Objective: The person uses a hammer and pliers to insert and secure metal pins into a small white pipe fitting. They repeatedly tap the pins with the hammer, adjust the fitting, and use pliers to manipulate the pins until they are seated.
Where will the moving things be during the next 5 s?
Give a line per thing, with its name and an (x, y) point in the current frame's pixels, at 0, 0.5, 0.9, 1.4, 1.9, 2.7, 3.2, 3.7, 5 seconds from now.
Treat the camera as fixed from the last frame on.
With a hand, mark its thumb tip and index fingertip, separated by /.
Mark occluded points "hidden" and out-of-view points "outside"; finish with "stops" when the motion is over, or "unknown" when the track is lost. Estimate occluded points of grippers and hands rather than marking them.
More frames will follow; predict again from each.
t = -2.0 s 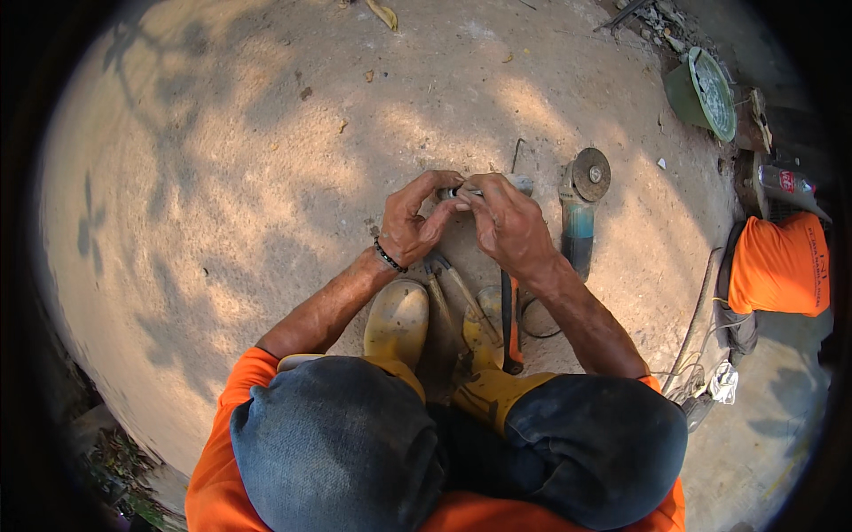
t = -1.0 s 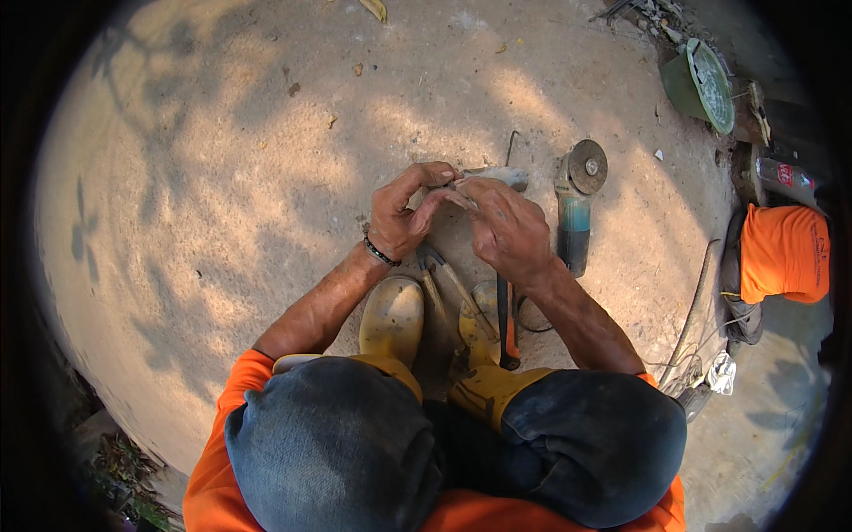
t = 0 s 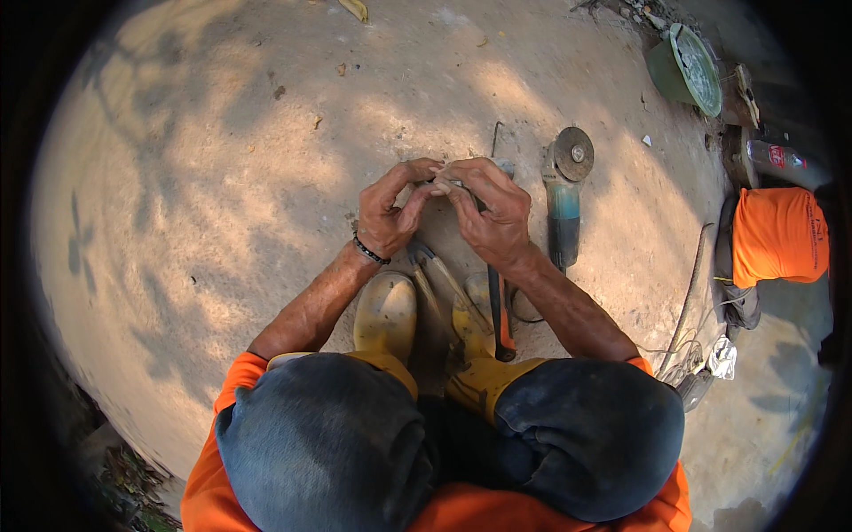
sledgehammer with orange and black handle: (497, 274) (497, 274) (497, 274) (512, 215) (526, 203) (550, 197) (648, 178) (503, 199) (481, 230)
short wooden handle with pale ferrule: (425, 186) (423, 186) (403, 173) (420, 180) (420, 184) (423, 180) (424, 178) (412, 175) (473, 183)
thin straight metal rod: (453, 182) (452, 180) (417, 159) (435, 170) (434, 171) (432, 173) (443, 167) (448, 151) (396, 99)
left hand: (435, 187)/(434, 172) (431, 188)/(432, 172) (407, 167)/(417, 153) (422, 172)/(432, 163) (417, 184)/(430, 166) (434, 188)/(431, 163) (434, 188)/(431, 161) (428, 183)/(419, 154) (422, 190)/(428, 171)
right hand: (449, 189)/(440, 172) (442, 184)/(440, 172) (470, 215)/(494, 199) (497, 221)/(504, 223) (509, 231)/(531, 201) (543, 219)/(558, 195) (589, 188)/(591, 184) (497, 188)/(500, 220) (471, 219)/(484, 205)

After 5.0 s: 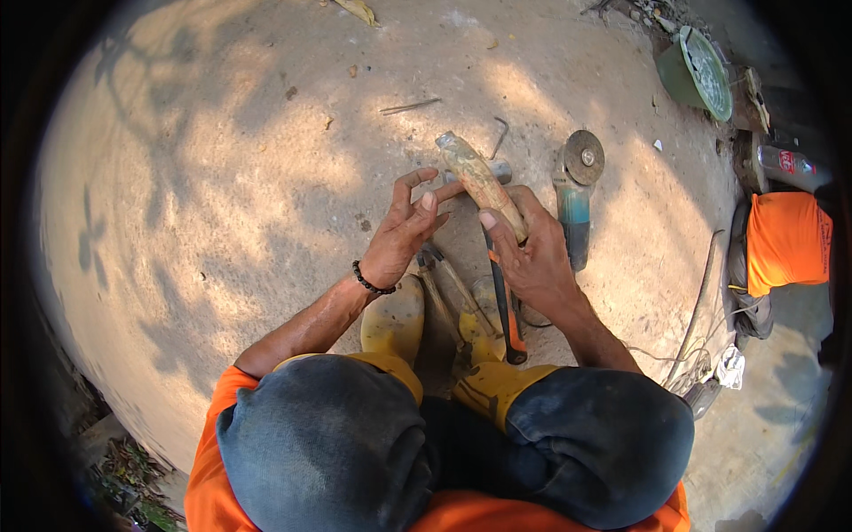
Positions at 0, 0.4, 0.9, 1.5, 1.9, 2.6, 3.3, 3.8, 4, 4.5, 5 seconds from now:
sledgehammer with orange and black handle: (493, 250) (493, 250) (493, 250) (493, 250) (493, 250) (493, 250) (493, 250) (493, 250) (493, 250) (493, 250) (490, 231)
short wooden handle with pale ferrule: (482, 185) (514, 182) (520, 199) (436, 201) (404, 183) (399, 170) (396, 171) (395, 177) (384, 185) (265, 194) (265, 194)
thin straight metal rod: (411, 106) (411, 106) (411, 106) (411, 106) (411, 106) (411, 106) (411, 106) (410, 110) (420, 130) (431, 145) (433, 137)
L-shaped bent metal rod: (502, 136) (502, 136) (502, 136) (502, 136) (497, 127) (491, 167) (479, 136) (484, 128) stops
left hand: (431, 192)/(438, 173) (415, 203)/(421, 200) (449, 220)/(452, 209) (449, 218)/(452, 185) (423, 203)/(415, 171) (422, 184)/(412, 157) (421, 188)/(410, 160) (418, 196)/(408, 168) (401, 183)/(387, 160) (405, 147)/(407, 143) (410, 137)/(403, 134)
right hand: (480, 221)/(493, 208) (528, 207)/(542, 192) (504, 230)/(520, 221) (510, 175)/(516, 154) (503, 129)/(507, 122) (494, 143)/(485, 137) (478, 123)/(475, 107) (425, 113)/(427, 104) (437, 142)/(441, 142) (449, 135)/(454, 127) (474, 245)/(481, 248)

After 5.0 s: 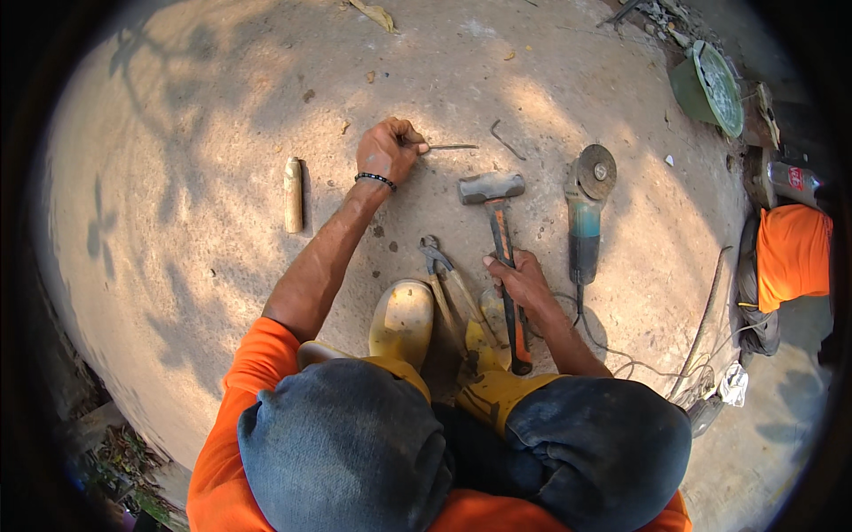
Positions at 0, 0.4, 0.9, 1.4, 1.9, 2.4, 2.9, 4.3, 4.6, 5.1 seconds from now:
sledgehammer with orange and black handle: (502, 242) (515, 187) (515, 173) (492, 181) (520, 223) (535, 290) stops
short wooden handle with pale ferrule: (293, 196) (293, 196) (293, 196) (293, 196) (293, 196) (293, 196) (358, 180) (459, 212) (444, 209) (443, 210)
thin straight metal rod: (449, 146) (447, 149) (448, 147) (439, 145) (451, 150) (495, 191) (522, 182) (469, 214) (466, 198) (463, 207)
left hand: (425, 145)/(418, 142) (426, 147)/(417, 143) (426, 146)/(416, 142) (423, 143)/(415, 142) (428, 152)/(416, 150) (383, 190)/(376, 186) (374, 189)/(357, 167) (454, 215)/(462, 189) (456, 209)/(461, 186) (454, 208)/(457, 186)
right hand: (485, 255)/(492, 258) (503, 226)/(516, 221) (504, 204)/(517, 198) (489, 205)/(503, 204) (515, 234)/(532, 250) (505, 181)/(497, 188) (521, 177)/(518, 179) (470, 217)/(457, 201) (469, 209)/(456, 192) (472, 220)/(457, 198)

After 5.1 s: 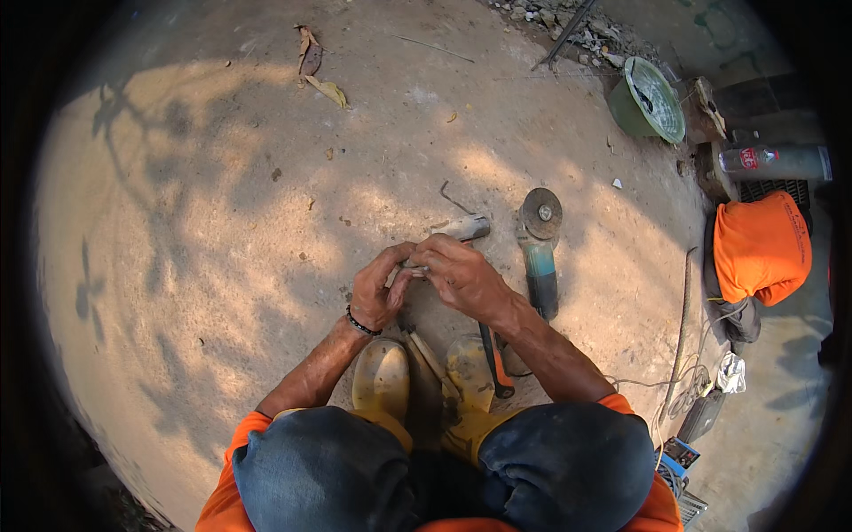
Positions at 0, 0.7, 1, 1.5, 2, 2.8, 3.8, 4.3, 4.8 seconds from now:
sledgehammer with orange and black handle: (487, 330) (487, 330) (487, 330) (487, 330) (487, 330) (487, 330) (477, 258) (459, 283) (468, 287)
left hand: (413, 269)/(413, 249) (419, 270)/(418, 250) (422, 270)/(418, 248) (420, 274)/(418, 252) (417, 274)/(418, 253) (411, 273)/(415, 254) (406, 268)/(407, 270) (397, 274)/(403, 260) (403, 269)/(407, 258)
right hand: (430, 278)/(413, 260) (427, 275)/(417, 255) (427, 270)/(418, 250) (430, 284)/(420, 258) (430, 283)/(419, 257) (428, 281)/(414, 258) (481, 287)/(492, 292) (485, 326)/(502, 301) (490, 321)/(505, 294)

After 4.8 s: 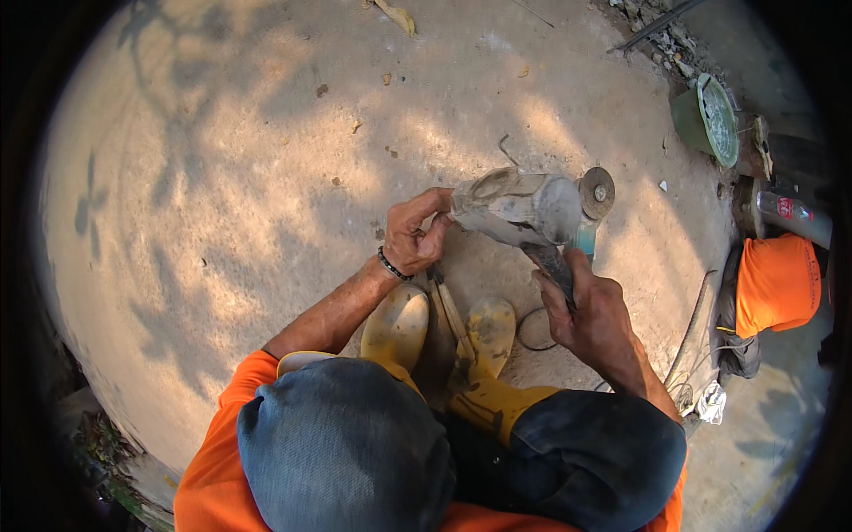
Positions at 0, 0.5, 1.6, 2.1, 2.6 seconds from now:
sledgehammer with orange and black handle: (543, 250) (547, 243) (562, 241) (509, 252) (509, 252)
short wooden handle with pale ferrule: (441, 217) (462, 215) (455, 202) (456, 230) (404, 261)
thin straight metal rod: hidden hidden (468, 186) (500, 212) (639, 208)
left hand: (449, 214)/(458, 204) (460, 221)/(469, 197) (452, 212)/(461, 186) (464, 244)/(465, 213) (418, 271)/(411, 246)
right hand: (538, 289)/(559, 265) (538, 282)/(556, 266) (546, 266)/(557, 266) (501, 244)/(515, 241) (650, 221)/(640, 218)

